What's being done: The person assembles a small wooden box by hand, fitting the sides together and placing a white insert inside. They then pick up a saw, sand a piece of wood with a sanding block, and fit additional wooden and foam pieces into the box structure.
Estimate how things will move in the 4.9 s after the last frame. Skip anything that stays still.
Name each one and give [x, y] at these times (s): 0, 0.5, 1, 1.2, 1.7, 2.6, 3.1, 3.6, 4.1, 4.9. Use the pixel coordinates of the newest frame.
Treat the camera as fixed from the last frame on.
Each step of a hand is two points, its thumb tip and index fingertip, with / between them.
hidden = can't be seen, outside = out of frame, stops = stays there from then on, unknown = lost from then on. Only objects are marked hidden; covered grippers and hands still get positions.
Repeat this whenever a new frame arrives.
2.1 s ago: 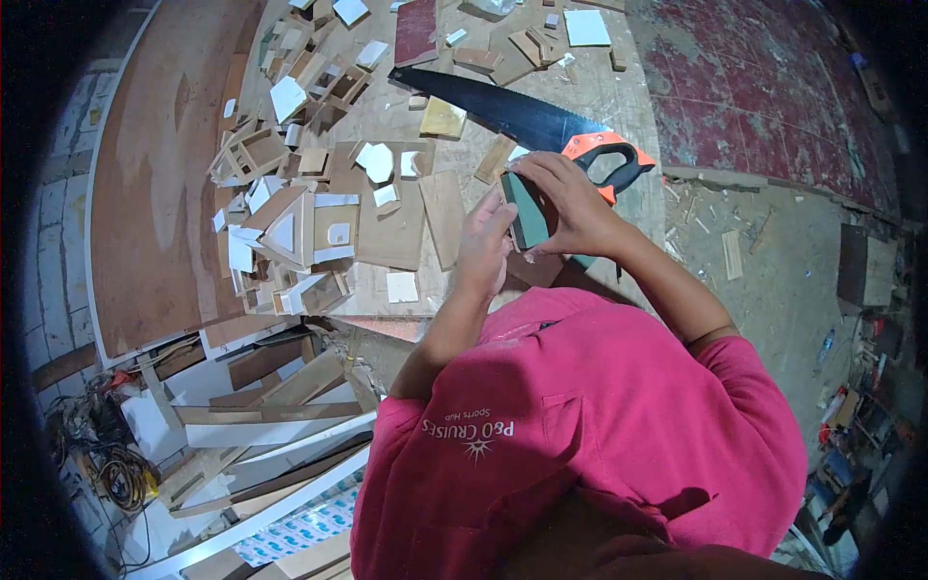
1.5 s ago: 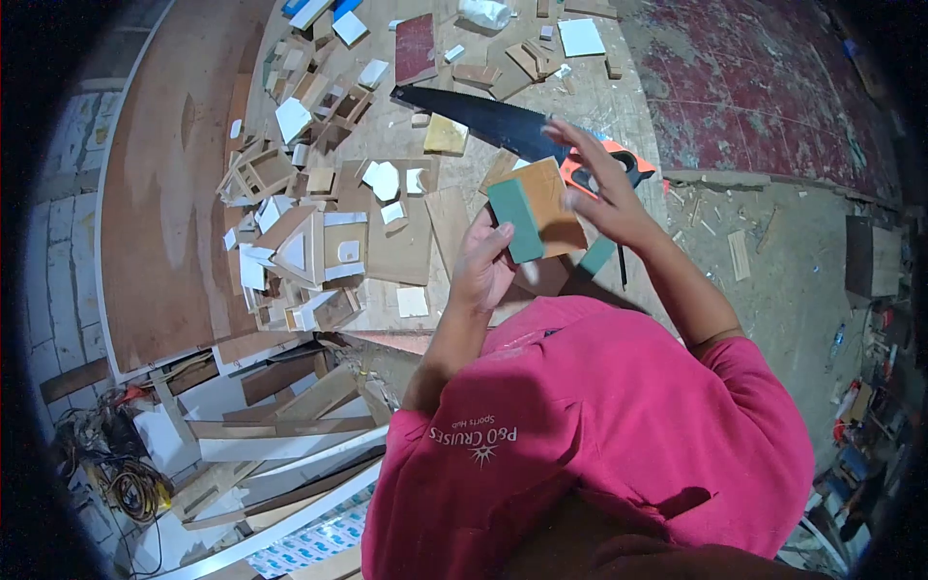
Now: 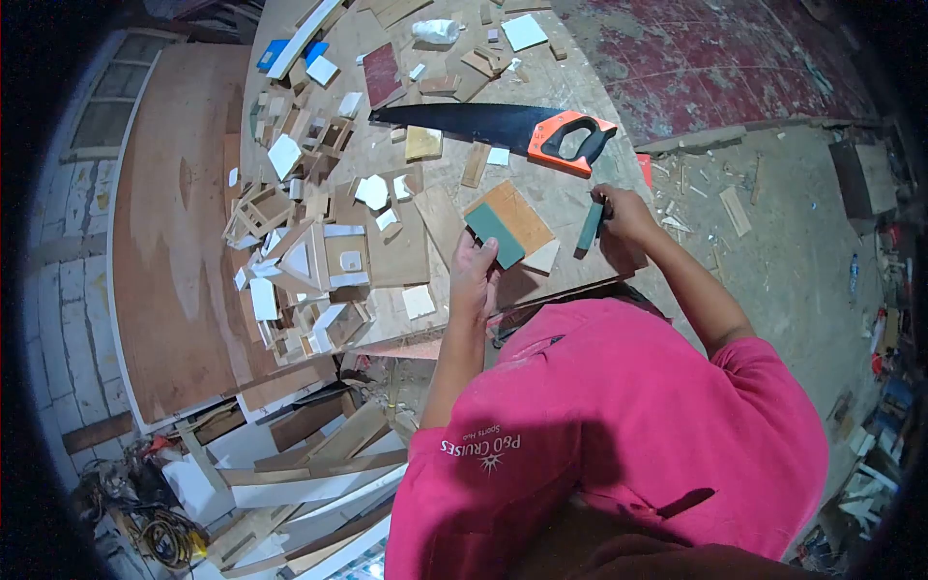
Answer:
wooden panel with one white face: [516, 219] [463, 292] [446, 370] [471, 379] [504, 364] [547, 311] [489, 321] [493, 241] [482, 208] [459, 207]
green rectangular block: [494, 235] [445, 309] [427, 383] [449, 390] [484, 374] [530, 330] [475, 334] [482, 259] [463, 226] [443, 232]
green rectangular block: [590, 226] [567, 206] stops
black pencil: [602, 217] [593, 220] [623, 249] [624, 295] [634, 321] [584, 207] [543, 210] [524, 184] [517, 177] [475, 210]
left hand: [493, 237]/[491, 215] [441, 319]/[439, 286] [424, 394]/[422, 361] [447, 398]/[442, 365] [480, 381]/[482, 355] [532, 335]/[522, 313] [465, 340]/[475, 316] [475, 262]/[479, 243] [460, 225]/[457, 210] [447, 233]/[425, 201]
right hand: [607, 220]/[598, 197] [602, 220]/[602, 208] [630, 254]/[634, 246] [626, 301]/[628, 282] [634, 322]/[635, 292] [592, 214]/[587, 199] [556, 210]/[550, 197] [493, 244]/[495, 239] [535, 178]/[540, 173] [488, 216]/[486, 200]

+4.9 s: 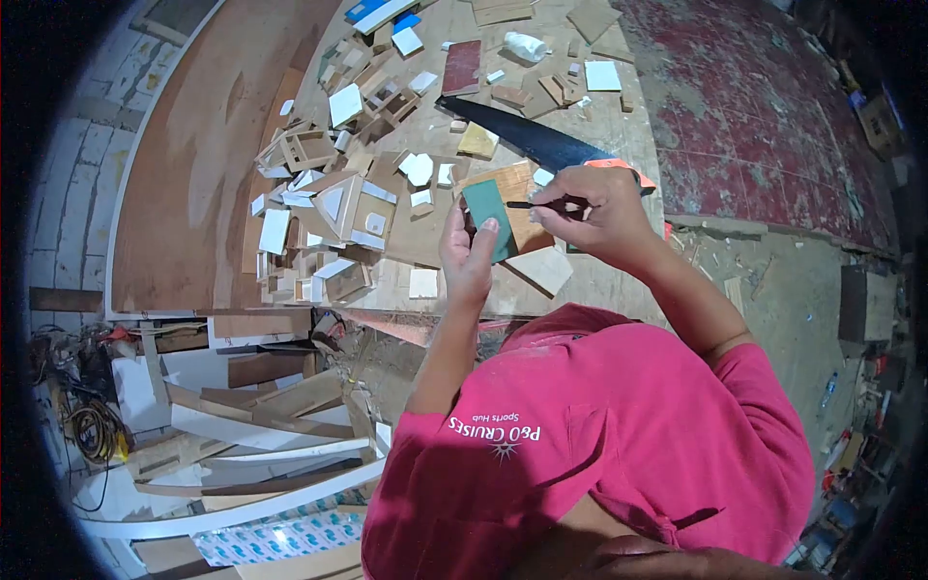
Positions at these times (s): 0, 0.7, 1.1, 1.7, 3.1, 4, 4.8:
wooden panel with one white face: [510, 203] [527, 259] [523, 256] [528, 257] [535, 267] [503, 202] [482, 221]
green rectangular block: [489, 219] [517, 277] [512, 270] [516, 269] [516, 276] hidden [504, 210]
black pencil: [534, 206] [542, 259] [530, 263] hidden [540, 210] [543, 194] [543, 194]
left hand: [493, 221]/[482, 188] [522, 277]/[522, 272] [521, 278]/[520, 272] [519, 276]/[518, 274] [518, 275]/[516, 265] [498, 197]/[508, 184] [441, 212]/[478, 188]
right hand: [540, 216]/[543, 203] [544, 265]/[539, 256] [532, 275]/[526, 263] [538, 283]/[541, 279] [543, 208]/[549, 186] [520, 238]/[512, 209] [537, 145]/[541, 143]

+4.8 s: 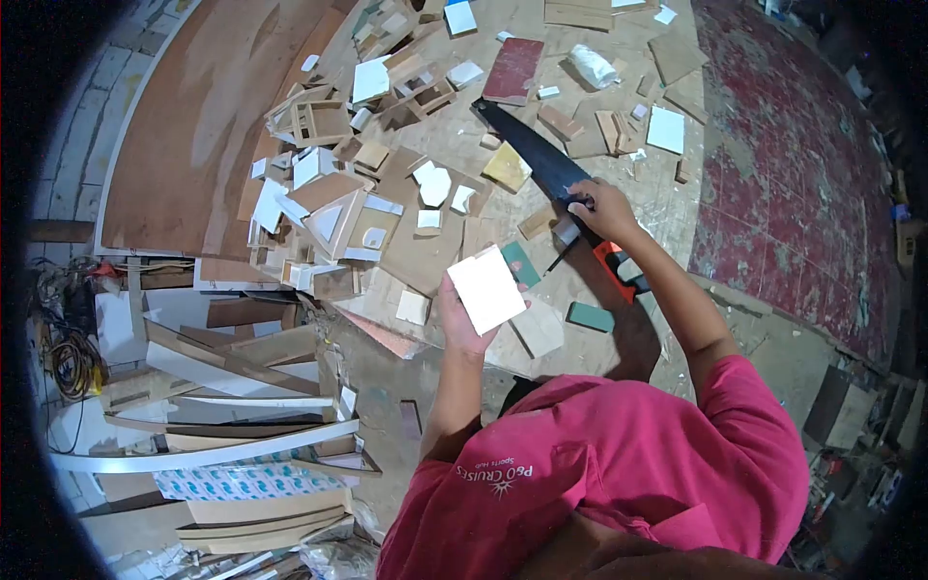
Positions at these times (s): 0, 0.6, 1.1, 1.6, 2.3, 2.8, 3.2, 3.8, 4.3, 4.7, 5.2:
wooden panel with one white face: [486, 290] [446, 306] [461, 335] [459, 316] [493, 357] [462, 391] [488, 386] [537, 378] [553, 371] [549, 369] [544, 366]
dark red sanding block: [513, 71] [513, 71] [515, 66] [534, 93] [603, 240] [531, 289] [534, 297] [578, 324] [595, 310] [565, 309] [577, 283]
left hand: [445, 271]/[492, 247] [413, 296]/[444, 262] [414, 346]/[455, 294] [398, 345]/[447, 271] [482, 387]/[525, 318] [475, 438]/[506, 381] [513, 430]/[532, 360] [567, 404]/[587, 355] [567, 400]/[587, 341] [555, 398]/[581, 339] [567, 393]/[578, 334]
right hand: [571, 203]/[577, 199] [505, 93]/[521, 67] [486, 83]/[525, 49] [548, 94]/[546, 83] [609, 308]/[627, 250] [494, 430]/[538, 361] [498, 446]/[534, 387] [562, 456]/[602, 411] [577, 456]/[625, 393] [567, 437]/[594, 376] [562, 414]/[593, 347]

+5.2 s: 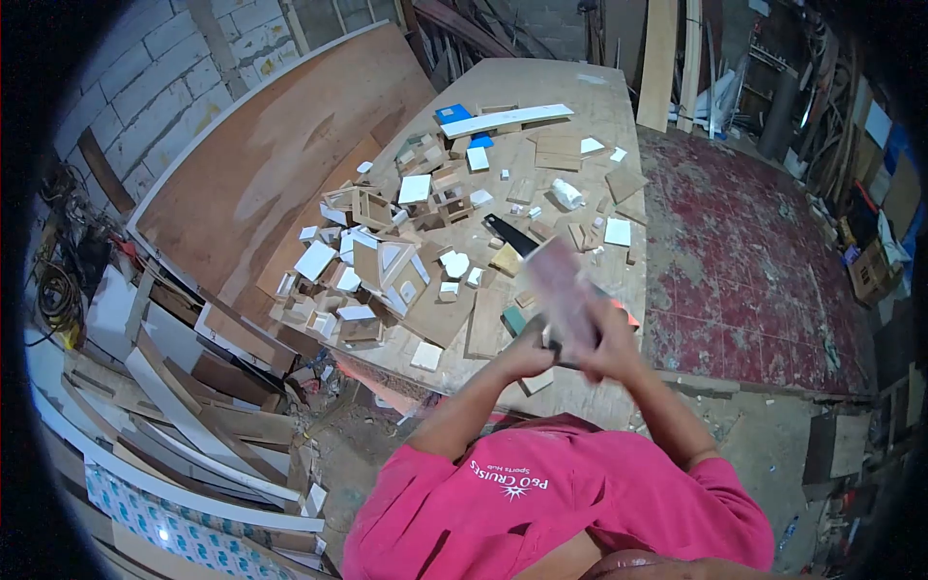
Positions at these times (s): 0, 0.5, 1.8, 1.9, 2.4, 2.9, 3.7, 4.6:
wooden panel with one white face: [548, 335] [546, 329] [540, 311] [537, 309] [548, 321] [558, 332] [558, 317] [555, 334]
dark red sanding block: [563, 297] [569, 273] [607, 287] [607, 292] [559, 318] [586, 297] [595, 310] [594, 319]
left hand: [567, 350]/[568, 311] [547, 348]/[560, 324] [538, 342]/[564, 303] [531, 339]/[555, 306] [547, 321]/[551, 308] [556, 342]/[560, 326] [557, 331]/[557, 302] [569, 355]/[575, 315]
right hand: [567, 351]/[579, 287] [569, 328]/[588, 261] [615, 317]/[620, 263] [615, 324]/[621, 265] [572, 382]/[580, 307] [584, 344]/[603, 284] [596, 347]/[613, 288] [592, 367]/[612, 296]

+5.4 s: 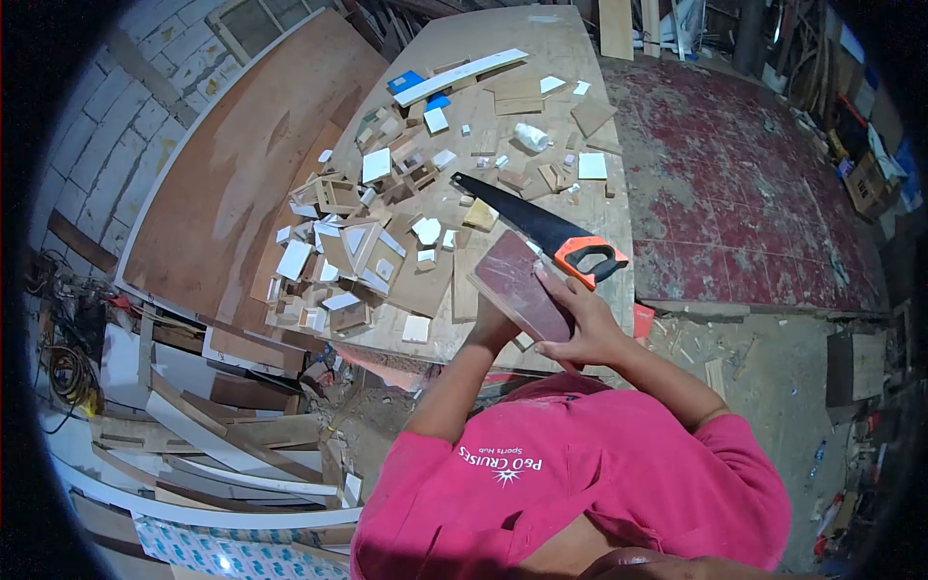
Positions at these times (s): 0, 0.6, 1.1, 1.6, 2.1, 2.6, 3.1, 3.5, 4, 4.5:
wooden panel with one white face: [522, 301] [521, 309] [521, 300] [523, 302] [526, 305] [528, 290] [521, 276] [536, 292] [543, 295] [533, 268]
dark red sanding block: [525, 290] [549, 268] [534, 248] [502, 287] [530, 246] [529, 242] [554, 262] [553, 258] [559, 255] [567, 281]
left hand: [539, 299]/[537, 278] [528, 273]/[539, 292] [518, 260]/[522, 260] [523, 257]/[523, 247] [523, 256]/[539, 257] [533, 258]/[543, 262] [518, 269]/[523, 256] [542, 304]/[545, 291] [549, 315]/[543, 279] [540, 269]/[553, 258]
right hand: [546, 330]/[550, 259] [557, 317]/[567, 244] [544, 300]/[550, 234] [527, 338]/[512, 274] [543, 298]/[548, 230] [542, 284]/[545, 215] [563, 291]/[564, 236] [558, 294]/[571, 234] [563, 289]/[577, 232] [574, 300]/[568, 279]

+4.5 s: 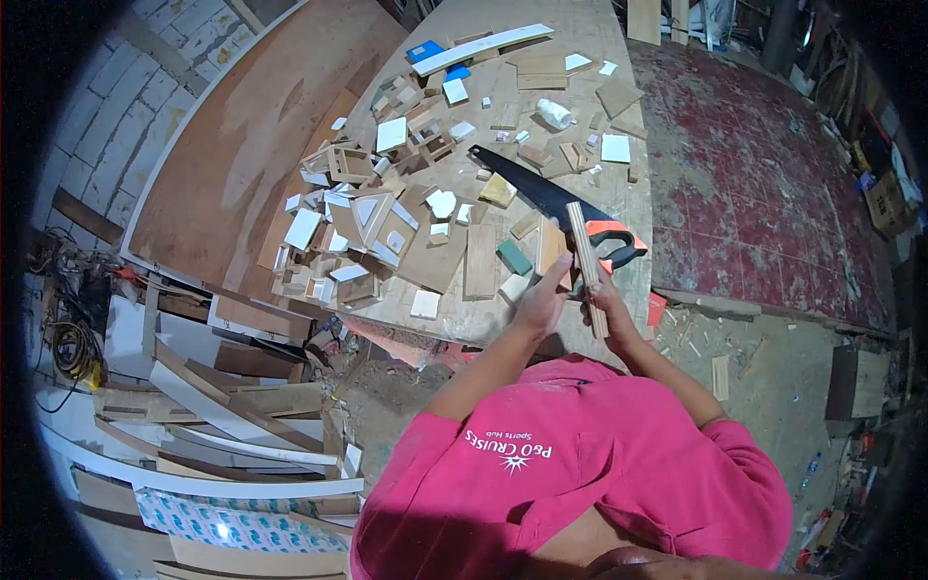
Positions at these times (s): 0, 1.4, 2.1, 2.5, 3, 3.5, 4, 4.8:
wooden panel with one white face: [552, 252] [552, 269] [576, 310] [544, 302] [551, 298] [551, 289] [552, 279] [536, 297]
dark red sanding block: [586, 267] [591, 241] [585, 253] [561, 281] [572, 256] [546, 294] [577, 241] [589, 237]
left hand: [561, 254]/[574, 243] [554, 297]/[555, 277] [557, 296]/[587, 283] [567, 300]/[565, 286] [560, 307]/[553, 280] [560, 310]/[558, 282] [557, 308]/[562, 270] [534, 303]/[568, 270]
right hand: [592, 288]/[586, 264] [597, 273]/[605, 213] [597, 309]/[599, 231] [573, 328]/[576, 256] [580, 302]/[586, 237] [568, 347]/[562, 272] [581, 279]/[592, 221] [593, 265]/[602, 215]

